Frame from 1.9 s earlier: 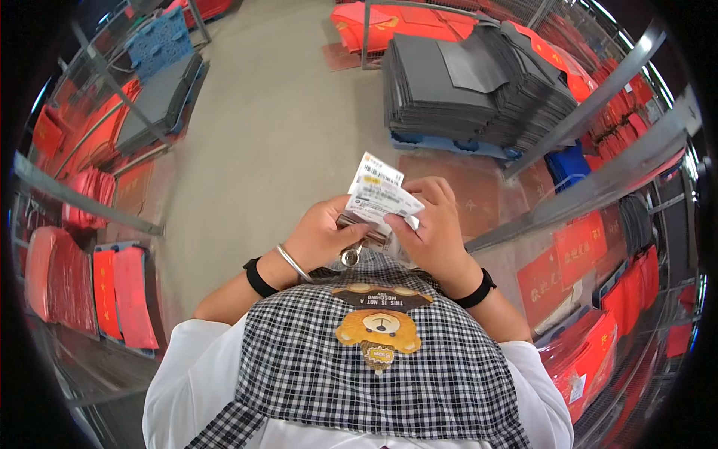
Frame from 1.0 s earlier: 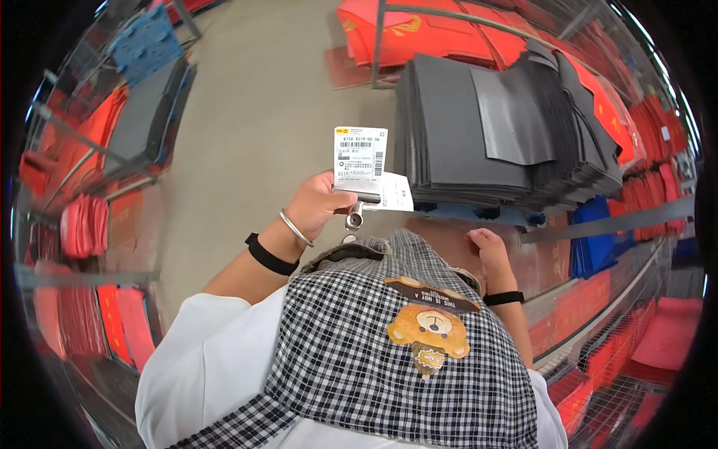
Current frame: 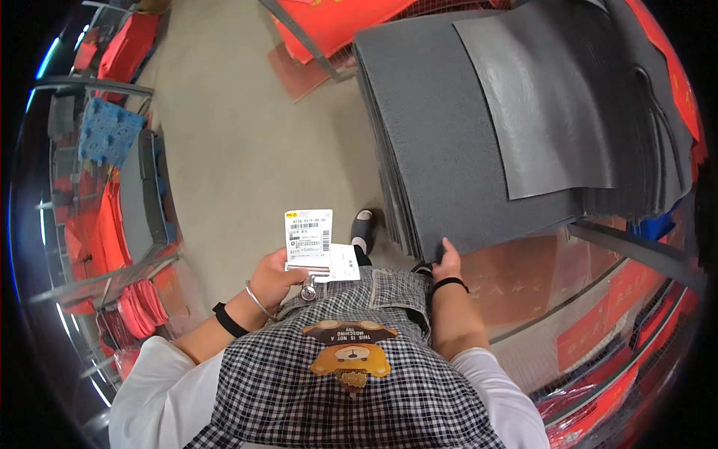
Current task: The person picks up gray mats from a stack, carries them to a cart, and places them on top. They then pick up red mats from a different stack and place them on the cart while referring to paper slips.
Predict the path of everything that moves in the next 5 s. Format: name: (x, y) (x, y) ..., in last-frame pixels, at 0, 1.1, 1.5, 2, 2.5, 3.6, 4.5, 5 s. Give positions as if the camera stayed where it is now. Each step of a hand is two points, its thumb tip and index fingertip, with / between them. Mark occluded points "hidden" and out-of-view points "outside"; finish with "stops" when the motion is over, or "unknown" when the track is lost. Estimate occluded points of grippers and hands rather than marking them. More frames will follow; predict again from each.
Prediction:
white paper slips with metal clip: (314, 244) (311, 256) (370, 213) (449, 173) (466, 166) (470, 171) (451, 174) (450, 170)
bunch of large gray mats: (432, 135) (300, 111) (359, 115) (458, 121) (466, 125) (465, 120) stops
left hand: (308, 271)/(315, 251) (300, 244)/(304, 246) (357, 198)/(339, 201) (450, 165)/(451, 171) (468, 155)/(465, 160) (473, 160)/(470, 164) (441, 164)/(432, 160) (444, 160)/(436, 162)
right hand: (444, 238)/(446, 243) (437, 180)/(419, 173) (459, 168)/(446, 163) (497, 161)/(491, 158) (496, 169)/(493, 173) (489, 168)/(487, 165) (494, 160)/(502, 151) (491, 161)/(498, 153)

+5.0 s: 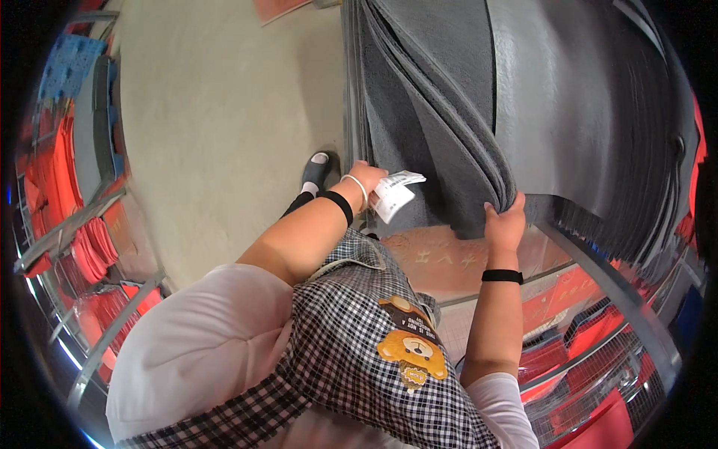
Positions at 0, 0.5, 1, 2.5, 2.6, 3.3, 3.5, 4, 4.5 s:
white paper slips with metal clip: (395, 193) (419, 191) (417, 199) (399, 198) (398, 198) (396, 187) (397, 183) (391, 173) (389, 170)
bunch of large gray mats: (451, 62) (452, 71) (444, 75) (448, 94) (448, 94) (442, 89) (443, 87) (436, 84) (433, 85)
left hand: (385, 169)/(373, 167) (429, 171)/(424, 175) (431, 182)/(430, 167) (425, 190)/(425, 169) (425, 189)/(425, 169) (423, 166)/(429, 180) (425, 154)/(426, 193) (417, 144)/(429, 185) (412, 145)/(427, 171)
right hand: (492, 204)/(514, 189) (486, 202)/(506, 185) (461, 206)/(507, 180) (484, 196)/(492, 178) (483, 196)/(491, 178) (479, 201)/(485, 186) (480, 208)/(485, 194) (484, 208)/(486, 198) (484, 203)/(499, 183)

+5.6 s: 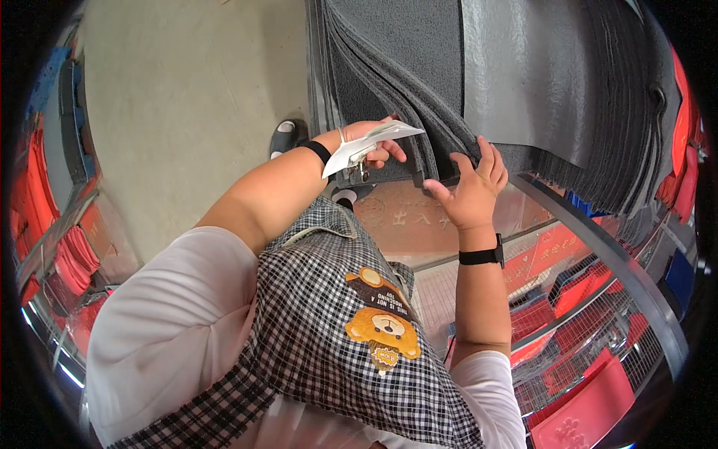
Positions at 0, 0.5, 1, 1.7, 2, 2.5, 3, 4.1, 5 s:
white paper slips with metal clip: (366, 144) (368, 150) (371, 158) (377, 205) (378, 206) (360, 207) (365, 211) (385, 177) (340, 143)
bunch of large gray mats: (415, 54) (421, 58) (429, 59) (427, 81) (412, 77) (408, 70) (426, 42) (409, 47) (407, 101)
left hand: (391, 113)/(405, 150) (395, 125)/(411, 148) (401, 135)/(410, 161) (405, 189)/(387, 201) (401, 189)/(386, 200) (384, 188)/(361, 187) (391, 184)/(373, 184) (409, 161)/(395, 177) (357, 130)/(344, 153)
right hand: (433, 178)/(456, 159) (445, 178)/(447, 165) (441, 192)/(469, 146) (420, 204)/(431, 186) (412, 195)/(427, 171) (404, 194)/(422, 168) (408, 192)/(424, 179) (439, 183)/(441, 177) (471, 233)/(474, 230)

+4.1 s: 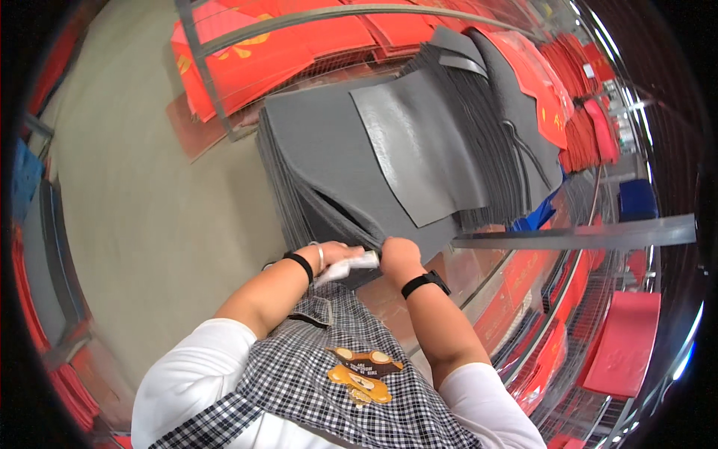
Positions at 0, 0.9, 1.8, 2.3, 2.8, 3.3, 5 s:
white paper slips with metal clip: (347, 266) (307, 247) (358, 302) (391, 307) (436, 291) hidden (515, 253)
bunch of large gray mats: (331, 163) (349, 204) stops
red mats with gold characters: (536, 84) (536, 84) (536, 84) (536, 84) (540, 73) (576, 65) (601, 81)
bunch of gray textured mats: (510, 95) (510, 95) (510, 95) (510, 95) (510, 95) (510, 95) (482, 118)
left hand: (361, 249)/(355, 264) (316, 234)/(312, 254) (362, 284)/(368, 294) (392, 294)/(399, 297) (441, 297)/(439, 299) (455, 315)/(453, 316) (507, 221)/(495, 220)
right hand: (390, 259)/(391, 254) (437, 290)/(441, 287) (497, 162)/(484, 163) (513, 124)/(530, 101) (513, 55)/(509, 52) (591, 62)/(603, 57) (490, 238)/(472, 238)

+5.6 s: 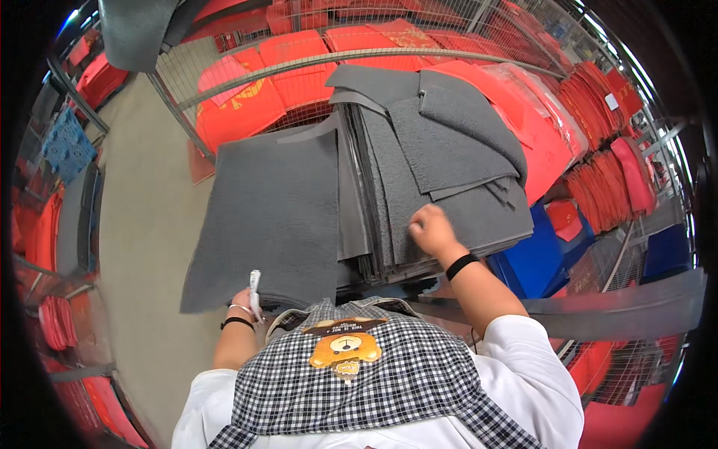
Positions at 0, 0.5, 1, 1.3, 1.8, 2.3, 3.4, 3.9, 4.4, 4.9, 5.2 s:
white paper slips with metal clip: (255, 294) (256, 283) (264, 281) (262, 278) (255, 290) (259, 290) (263, 286) (261, 285) (183, 257) (145, 330) (173, 323)
bunch of gray textured mats: (273, 224) (293, 200) (291, 214) (291, 211) (292, 215) (284, 233) (279, 234) (278, 241) (244, 244) (188, 334) (189, 328)
bunch of gray textured mats: (449, 157) (449, 157) (488, 154) (484, 149) (479, 137) (449, 170) (430, 171) (423, 171) (420, 182) (437, 260) (408, 292)
left hand: (252, 286)/(257, 293) (251, 266)/(258, 275) (256, 267)/(266, 267) (254, 264)/(264, 265) (253, 275)/(256, 282) (255, 278)/(263, 281) (260, 272)/(267, 274) (258, 275)/(263, 279) (174, 236)/(184, 239) (118, 290)/(128, 287) (152, 297)/(163, 300)
right hand: (415, 225)/(415, 223) (556, 147)/(578, 108) (549, 150)/(570, 125) (541, 178)/(548, 168) (546, 161)/(552, 154) (389, 243)/(398, 234) (474, 196)/(481, 188) (441, 267)/(442, 232) (516, 237)/(511, 215) (544, 236)/(538, 204) (496, 271)/(499, 246)

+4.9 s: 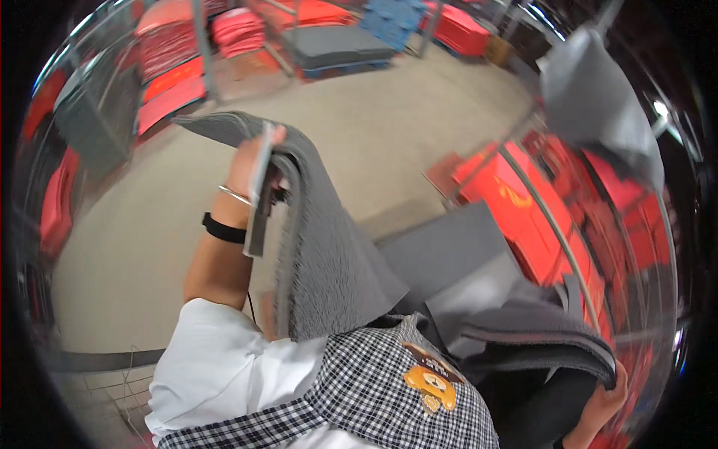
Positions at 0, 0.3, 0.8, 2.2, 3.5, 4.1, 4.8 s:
white paper slips with metal clip: (260, 189) (298, 211) (275, 199) (177, 300) hidden hidden (355, 236)
bunch of gray textured mats: (320, 241) (317, 230) (312, 234) (235, 277) (97, 78) outside (363, 42)
bunch of gray textured mats: (533, 348) (497, 355) (456, 322) (443, 254) (427, 258) (403, 225) (450, 237)
left hand: (275, 126)/(284, 134) (303, 169)/(311, 182) (280, 171)/(281, 183) (145, 262)/(157, 262) unknown
right hand: (603, 382)/(616, 362) (579, 382)/(589, 369) (513, 391)/(517, 384) (500, 280)/(499, 267) (489, 300)/(495, 294) (473, 303)/(479, 302) (498, 297)/(498, 277)

